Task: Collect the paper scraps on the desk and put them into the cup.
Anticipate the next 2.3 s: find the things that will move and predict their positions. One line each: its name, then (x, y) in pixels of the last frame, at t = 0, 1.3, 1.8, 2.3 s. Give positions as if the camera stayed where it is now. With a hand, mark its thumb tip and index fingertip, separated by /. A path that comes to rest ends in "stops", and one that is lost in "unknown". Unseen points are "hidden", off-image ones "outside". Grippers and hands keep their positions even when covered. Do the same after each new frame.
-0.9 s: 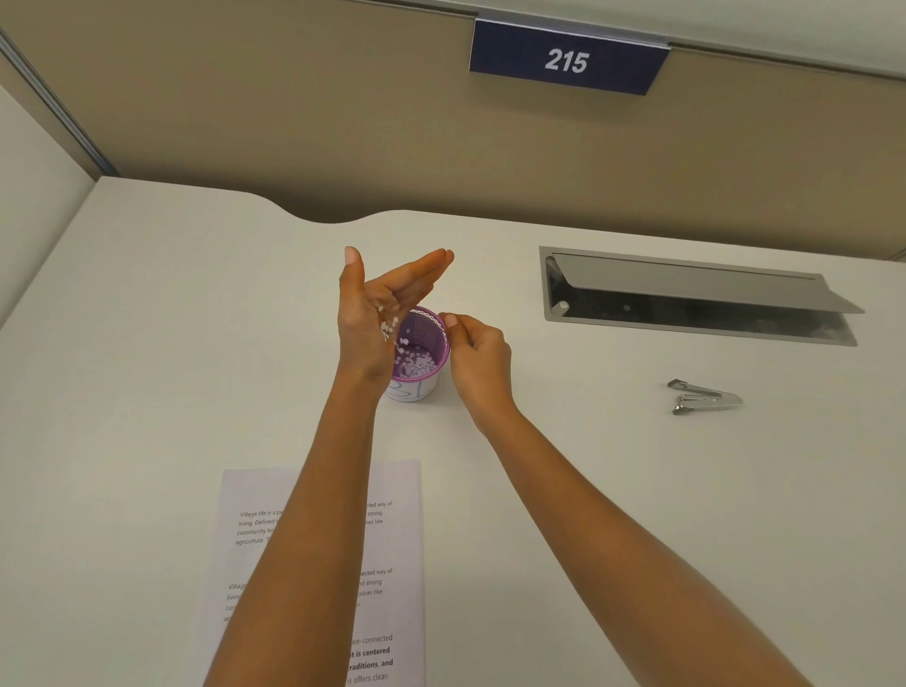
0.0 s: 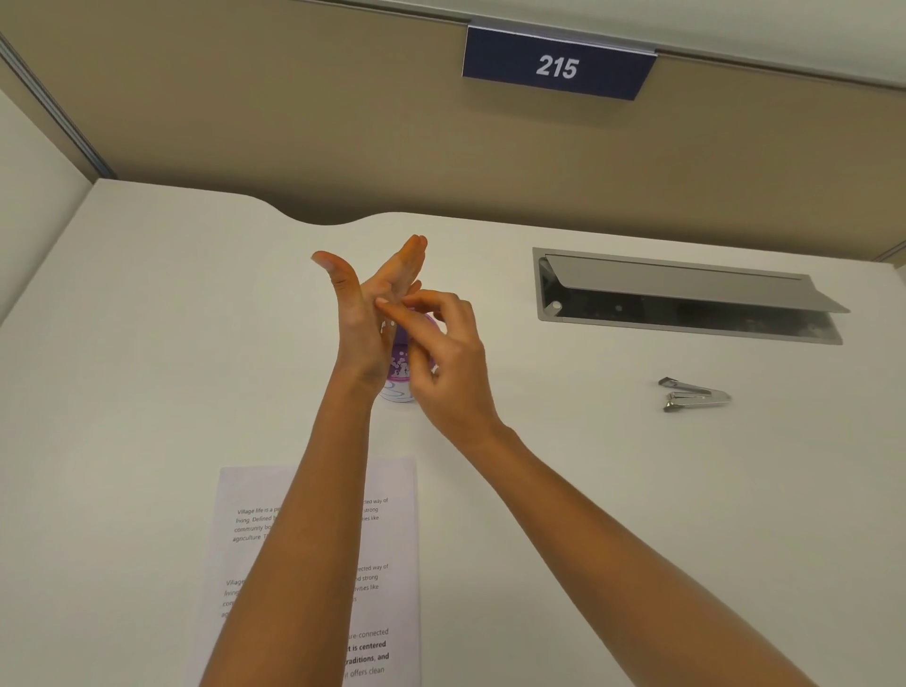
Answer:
small white paper scraps: (385, 326) (409, 366) stops
left hand: (361, 255)/(428, 238) (384, 254)/(432, 235) (391, 251)/(426, 217) (387, 245)/(423, 209)
right hand: (405, 334)/(398, 297) (411, 354)/(422, 321) (415, 347)/(421, 325) (414, 342)/(418, 323)

